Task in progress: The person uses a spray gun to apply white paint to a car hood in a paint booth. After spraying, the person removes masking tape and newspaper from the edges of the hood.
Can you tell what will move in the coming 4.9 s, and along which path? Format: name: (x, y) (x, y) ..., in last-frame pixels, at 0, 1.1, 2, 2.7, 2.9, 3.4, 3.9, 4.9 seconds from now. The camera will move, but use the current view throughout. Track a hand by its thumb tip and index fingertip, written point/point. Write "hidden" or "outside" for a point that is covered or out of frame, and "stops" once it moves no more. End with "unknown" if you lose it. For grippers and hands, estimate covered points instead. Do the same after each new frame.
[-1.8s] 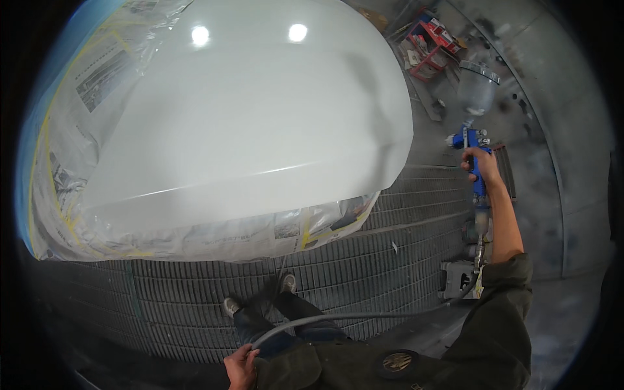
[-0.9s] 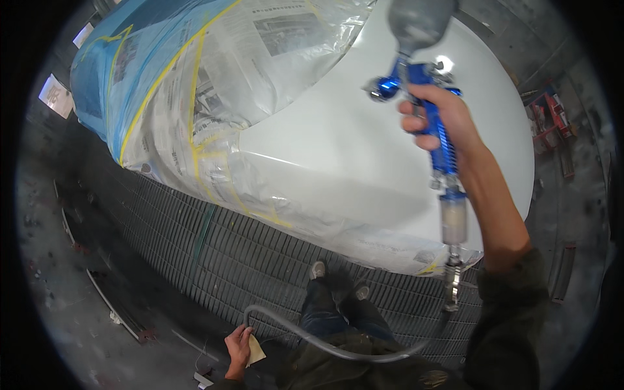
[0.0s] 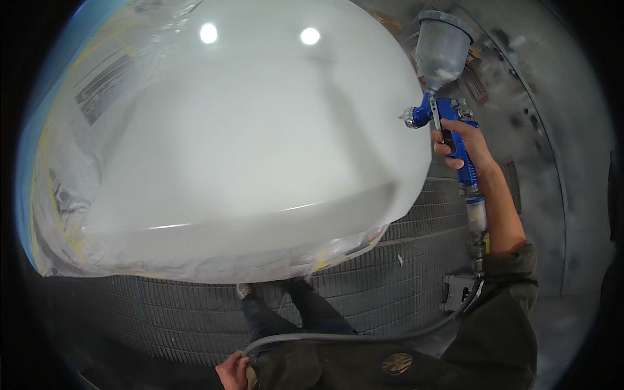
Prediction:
blue spray gun with grey cup: (441, 109) (271, 21) (355, 17) (421, 29) outside outside outside outside
grey air hose: (361, 337) (312, 325) (362, 287) (357, 254) (337, 258) (276, 232) (354, 218) (353, 184)
pale yellow tack cloth: (251, 375) (216, 373) hidden hidden hidden hidden hidden hidden
left hand: (245, 360)/(240, 352) (198, 354)/(204, 354) (224, 352)/(224, 348) (229, 341)/(229, 337) (196, 346)/(200, 344) (185, 373)/(186, 370) (212, 360)/(207, 351) (227, 345)/(218, 342)
right hand: (443, 120)/(443, 128) (269, 18)/(277, 34) (354, 17)/(357, 28) (420, 23)/(421, 37) outside/(347, 6) outside outside outside

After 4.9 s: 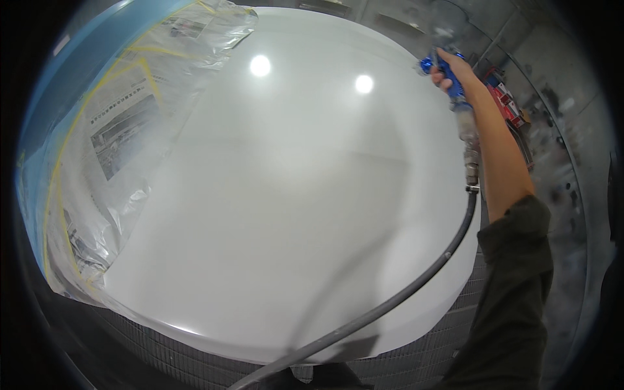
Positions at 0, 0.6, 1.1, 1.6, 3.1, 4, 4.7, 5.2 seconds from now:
blue spray gun with grey cup: (444, 64) (254, 9) (371, 27) (486, 90) (549, 230) (512, 101) (469, 42) (425, 5)
grey air hose: (390, 304) (273, 271) (338, 271) (416, 280) (485, 323) (484, 190) (463, 121) (429, 75)
pale yellow tack cloth: hidden hidden hidden hidden (465, 381) hidden hidden (467, 106)
left hand: outside outside outside outside (459, 373)/(454, 376) (491, 242)/(487, 244) (494, 162)/(494, 166) (461, 106)/(462, 110)
right hand: (434, 48)/(436, 68) outside/(247, 12) (364, 14)/(363, 31) (481, 77)/(478, 88) (550, 238)/(543, 239) (516, 109)/(509, 109) (474, 45)/(467, 48) (429, 6)/(423, 9)

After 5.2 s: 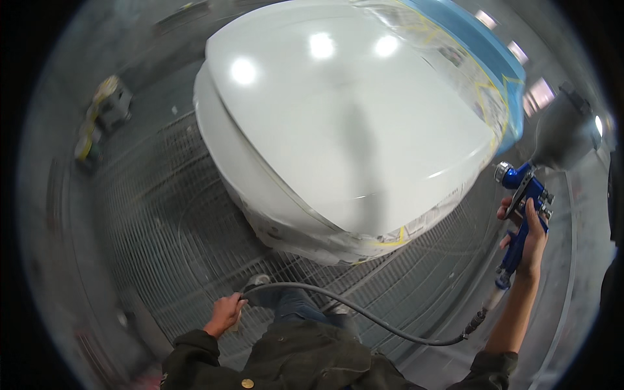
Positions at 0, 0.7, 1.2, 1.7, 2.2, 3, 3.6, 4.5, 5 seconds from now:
blue spray gun with grey cup: (529, 185) (270, 49) (330, 29) (421, 26) (421, 41) (284, 62) (393, 50) (413, 54) (308, 64)
grey air hose: (346, 302) (331, 271) (376, 240) (450, 185) (441, 180) (370, 268) (431, 237) (430, 220) (389, 278)
pale yellow tack cloth: (237, 322) (329, 372) hidden hidden hidden (400, 340) (397, 327) (392, 305) (382, 343)
left hand: (246, 304)/(239, 302) (304, 370)/(304, 368) (364, 352)/(361, 354) (432, 304)/(427, 304) (423, 290)/(416, 286) (393, 344)/(392, 346) (392, 326)/(385, 323) (372, 298)/(373, 301) (354, 344)/(361, 341)
right hand: (530, 197)/(514, 195) (262, 56)/(256, 67) (327, 33)/(328, 41) (418, 27)/(419, 33) (416, 42)/(419, 47) (278, 69)/(281, 75) (396, 56)/(398, 59) (414, 60)/(416, 63) (307, 72)/(309, 78)

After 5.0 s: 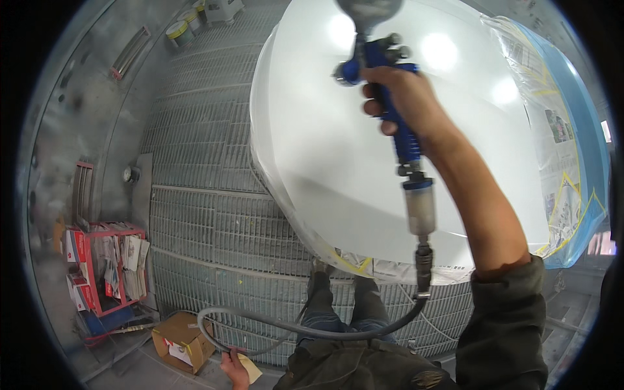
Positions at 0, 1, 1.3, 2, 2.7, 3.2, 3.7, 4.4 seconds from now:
blue spray gun with grey cup: (375, 60) (575, 206) (580, 209) (421, 139) (553, 239) (583, 252) (551, 274) (211, 247)
grey air hose: (312, 332) (437, 340) (437, 331) (314, 354) (399, 368) (438, 346) (366, 366) (195, 306)
pale yellow tack cloth: (250, 369) hidden hidden (245, 373) (291, 370) (265, 359) (238, 344) (134, 290)
left hand: (230, 349)/(238, 352) (325, 353)/(322, 353) (309, 354)/(311, 349) (231, 352)/(234, 354) (288, 363)/(287, 358) (330, 363)/(328, 356) (239, 324)/(239, 323) (132, 274)/(133, 269)
right hand: (364, 71)/(366, 82) (573, 211)/(570, 220) (576, 212)/(574, 219) (413, 157)/(409, 165) (549, 250)/(547, 256) (579, 255)/(578, 258) (547, 281)/(541, 296) (210, 279)/(213, 244)

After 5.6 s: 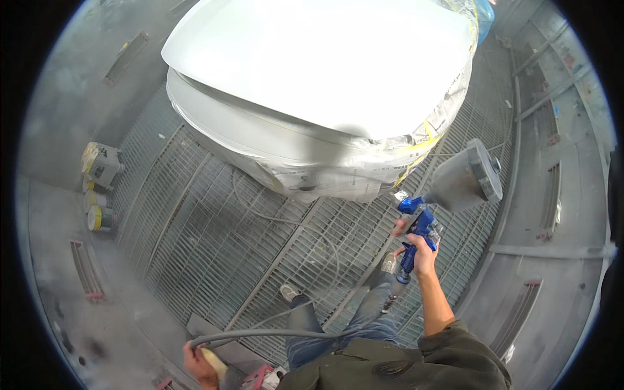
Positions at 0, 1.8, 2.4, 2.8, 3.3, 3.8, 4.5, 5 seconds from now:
blue spray gun with grey cup: (423, 213) (162, 90) (154, 69) (159, 104) (183, 145) (294, 193) (303, 158) (191, 89)
grey air hose: (288, 332) (112, 167) (109, 148) (115, 170) (132, 199) (167, 228) (177, 218) (133, 160)
pale yellow tack cloth: (215, 363) (80, 171) hidden hidden hidden hidden hidden (96, 155)
left hand: (194, 348)/(196, 342) (81, 159)/(82, 160) (76, 165)/(77, 168) (81, 158)/(83, 162) (98, 157)/(100, 158) (122, 185)/(125, 181) (123, 175)/(126, 172) (100, 142)/(101, 144)
right hand: (410, 239)/(405, 217) (155, 101)/(158, 101) (148, 78)/(158, 71) (151, 111)/(161, 104) (172, 153)/(175, 151) (274, 204)/(284, 201) (284, 172)/(290, 173) (178, 104)/(190, 95)

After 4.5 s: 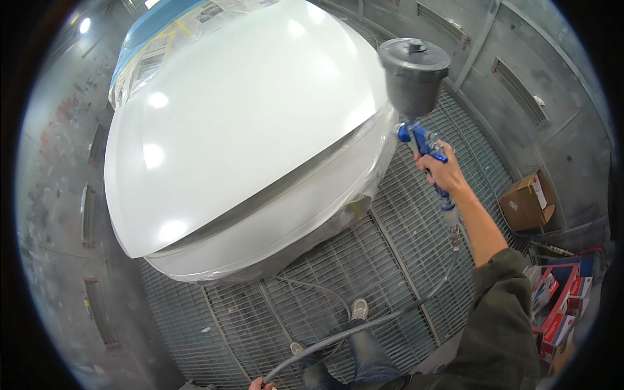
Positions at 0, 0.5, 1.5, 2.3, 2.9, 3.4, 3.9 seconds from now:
blue spray gun with grey cup: (417, 135) (231, 229) (109, 272) (129, 342) (98, 316) (48, 281) hidden
grey air hose: (361, 328) (244, 365) (163, 357) (149, 326) (117, 307) (82, 290) (60, 263)
pale yellow tack cloth: hidden outside hidden hidden (99, 303) (66, 286) (51, 265)
left hand: (270, 383)/(265, 378) outside (128, 373)/(130, 372) (121, 305)/(123, 300) (101, 292)/(101, 289) (67, 275)/(67, 273) (50, 251)/(51, 249)
right hand: (420, 157)/(419, 156) (236, 259)/(234, 236) (116, 292)/(113, 271) (127, 339)/(131, 335) (98, 320)/(103, 314) (49, 286)/(53, 279) (27, 235)/(31, 228)

